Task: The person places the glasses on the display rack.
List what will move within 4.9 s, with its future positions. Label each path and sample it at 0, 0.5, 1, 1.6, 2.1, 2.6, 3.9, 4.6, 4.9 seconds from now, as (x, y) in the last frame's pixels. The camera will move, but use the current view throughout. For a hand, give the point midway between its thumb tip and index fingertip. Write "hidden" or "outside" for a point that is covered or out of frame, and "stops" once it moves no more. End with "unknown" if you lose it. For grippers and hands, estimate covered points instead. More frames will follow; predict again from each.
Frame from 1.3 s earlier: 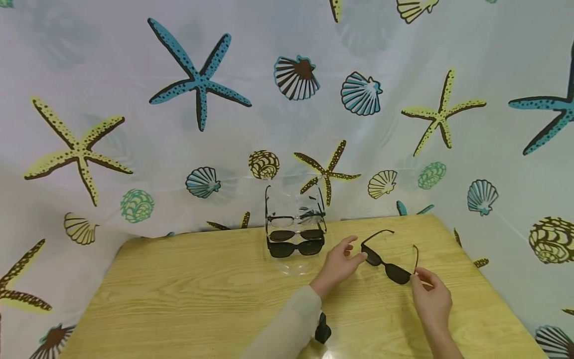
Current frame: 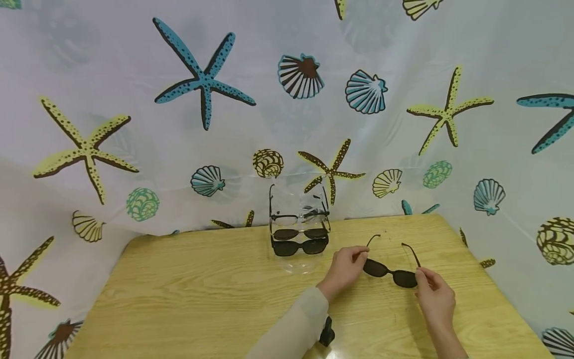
black sunglasses: (391, 272) (395, 270) (392, 260) (383, 242) (368, 231) (349, 218) (310, 204) (303, 198) (303, 197)
left hand: (346, 242) (349, 242) (346, 236) (335, 222) (322, 213) (302, 203) (266, 192) (261, 186) (260, 185)
right hand: (389, 259) (394, 255) (392, 245) (382, 227) (370, 214) (352, 200) (314, 189) (307, 182) (306, 182)

